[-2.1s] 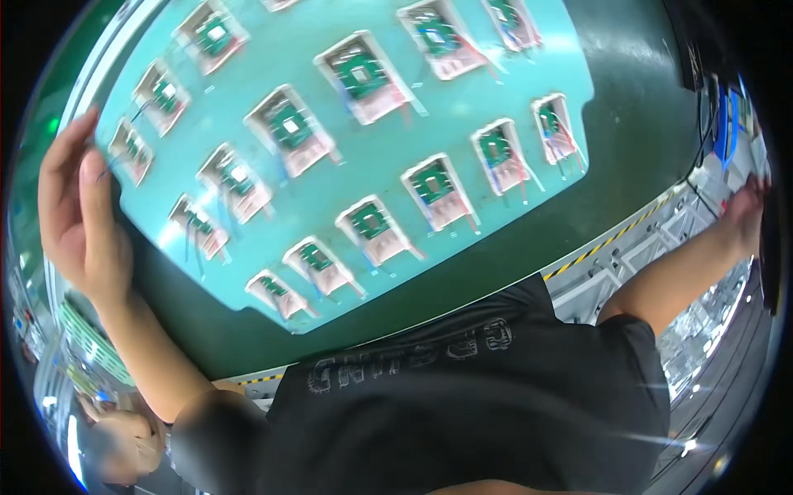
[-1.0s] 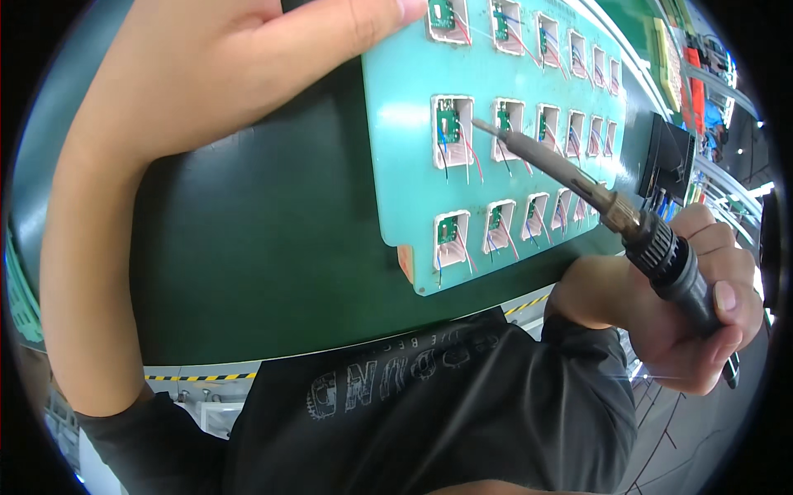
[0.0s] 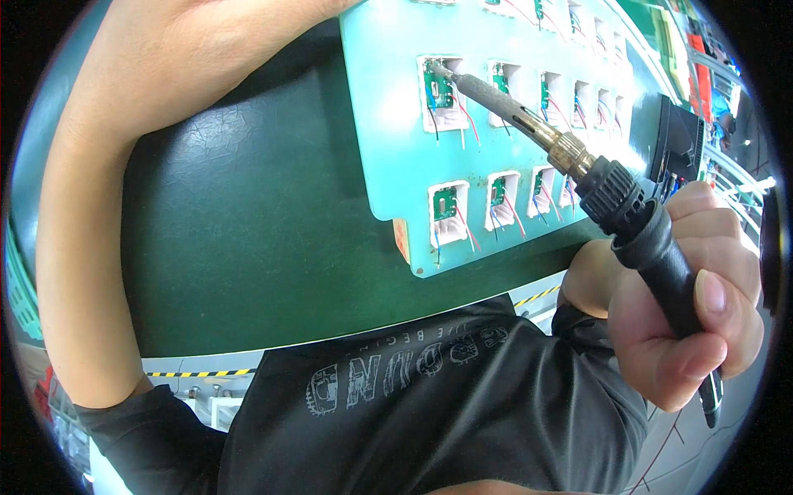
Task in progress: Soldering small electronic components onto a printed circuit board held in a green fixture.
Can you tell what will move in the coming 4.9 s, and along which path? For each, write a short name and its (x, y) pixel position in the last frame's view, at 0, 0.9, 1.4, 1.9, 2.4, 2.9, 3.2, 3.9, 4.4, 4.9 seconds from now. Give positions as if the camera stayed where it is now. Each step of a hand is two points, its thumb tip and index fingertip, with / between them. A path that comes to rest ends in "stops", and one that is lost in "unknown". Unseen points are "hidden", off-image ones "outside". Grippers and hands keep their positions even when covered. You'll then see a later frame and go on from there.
green slotted fixture cover plate: (496, 109) (525, 152) (528, 156) (522, 152) (529, 161) (523, 152) (508, 138) (520, 132) (503, 139) (507, 149)
black-handled soldering iron: (607, 196) (657, 222) (631, 243) (621, 238) (601, 215) (635, 228) (614, 263) (616, 265) (590, 249) (590, 250)
left hand: outside (446, 46)/outside (460, 51)/outside (428, 31)/outside (466, 62)/outside (455, 55)/outside (415, 38)/outside (442, 16)/outside (420, 15)/outside (438, 35)/outside
right hand: (703, 380)/(725, 287) (678, 332)/(680, 288) (677, 336)/(680, 288) (654, 362)/(660, 307) (671, 368)/(670, 336) (693, 333)/(680, 313) (672, 347)/(666, 318) (660, 369)/(658, 324) (657, 386)/(652, 345) (652, 415)/(647, 383)

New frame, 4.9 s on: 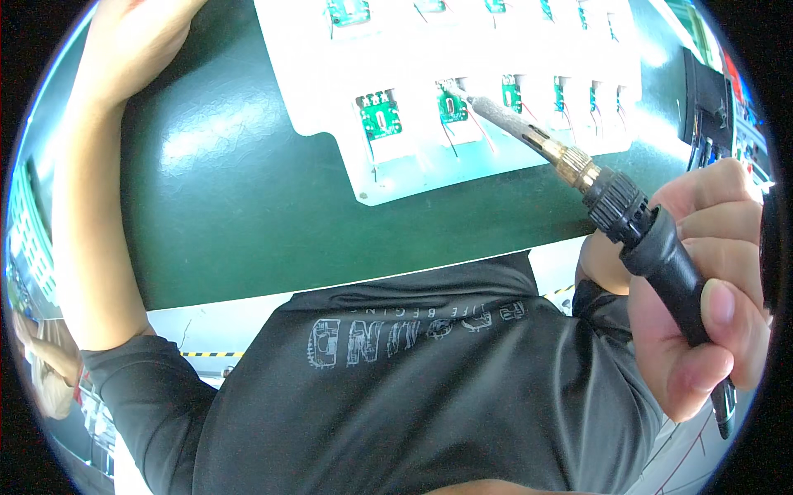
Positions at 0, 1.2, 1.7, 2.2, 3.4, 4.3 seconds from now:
black-handled soldering iron: (615, 205) (609, 205) (678, 232) (696, 220) (658, 225) (631, 215)

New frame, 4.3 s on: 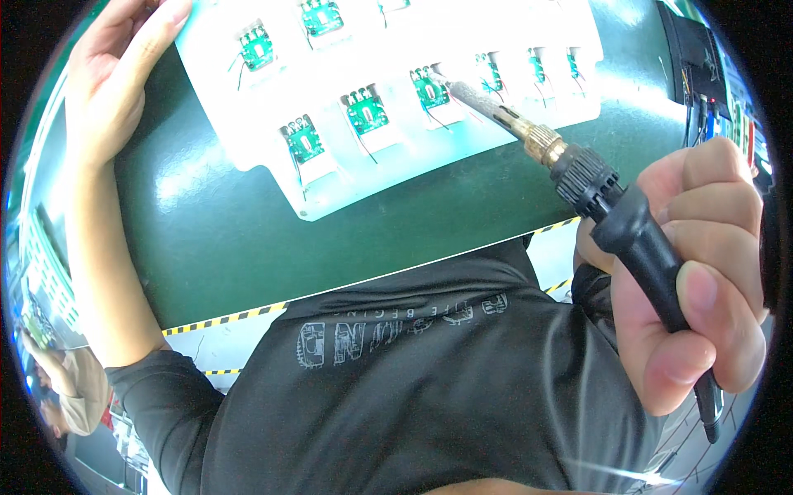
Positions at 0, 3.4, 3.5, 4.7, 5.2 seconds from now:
green slotted fixture cover plate: (390, 62) (322, 33) stops
black-handled soldering iron: (587, 186) (658, 21) (660, 20) (657, 10) (659, 4)

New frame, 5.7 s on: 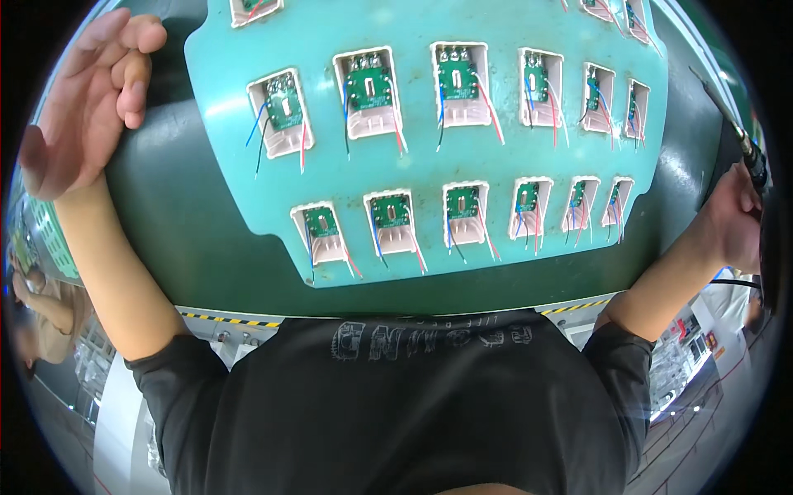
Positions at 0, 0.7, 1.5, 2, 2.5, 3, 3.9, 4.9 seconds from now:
green slotted fixture cover plate: (434, 105) (434, 105) (438, 125) (437, 135) (445, 131) (467, 117) (427, 127) (424, 123)
black-handled soldering iron: (747, 148) (747, 148) (745, 160) (751, 175) (750, 177) hidden (674, 148) (652, 120)

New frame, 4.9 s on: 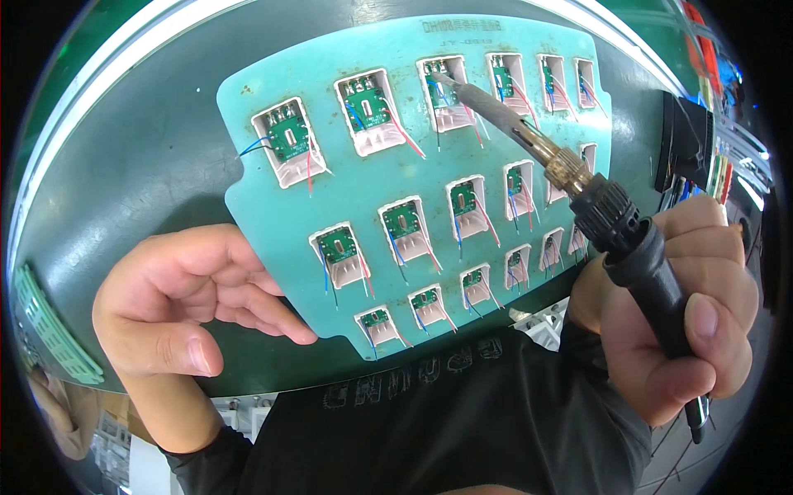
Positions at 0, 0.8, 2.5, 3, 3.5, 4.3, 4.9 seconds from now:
green slotted fixture cover plate: (431, 192) (426, 189) (434, 194) (448, 192) (447, 184) (456, 184) (457, 182)
black-handled soldering iron: (601, 213) (602, 232) (707, 133) (693, 116) (689, 113) (695, 107) (690, 116)
left hand: (210, 371)/(285, 254) (203, 361)/(277, 258) (188, 352)/(262, 252) (201, 374)/(275, 260) (232, 385)/(300, 266) (205, 382)/(282, 253) (242, 350)/(312, 246)
right hand: (681, 407)/(713, 297) (666, 440)/(708, 327) (741, 174)/(728, 173) (737, 149)/(722, 152) (731, 156)/(722, 159) (736, 146)/(724, 147) (715, 142)/(707, 151)

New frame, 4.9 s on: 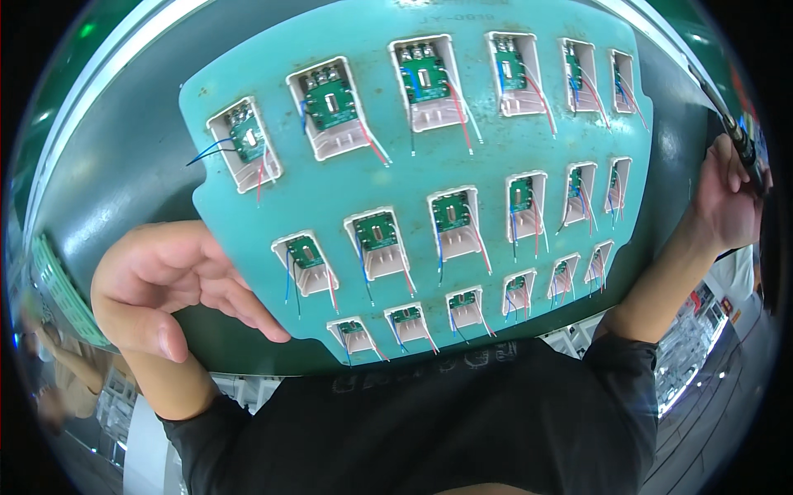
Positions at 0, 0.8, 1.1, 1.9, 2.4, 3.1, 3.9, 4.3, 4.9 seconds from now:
green slotted fixture cover plate: (440, 192) (477, 200) (491, 220) (116, 474) (60, 315) (52, 349) stops
cream fixture tray with circuit boards: hidden hidden hidden (416, 193) (416, 193) (480, 214) hidden hidden hidden
black-handled soldering iron: (739, 139) hidden hidden (739, 134) (722, 93) (754, 176) (738, 163) (714, 111) (715, 125)
left hand: (178, 356)/(260, 257) (151, 369)/(221, 244) (203, 365)/(223, 235) (88, 407)/(69, 351) (81, 338)/(87, 332) (385, 264)/(288, 263) (357, 45)/(348, 12) (333, 18)/(298, 34) (319, 39)/(284, 55)

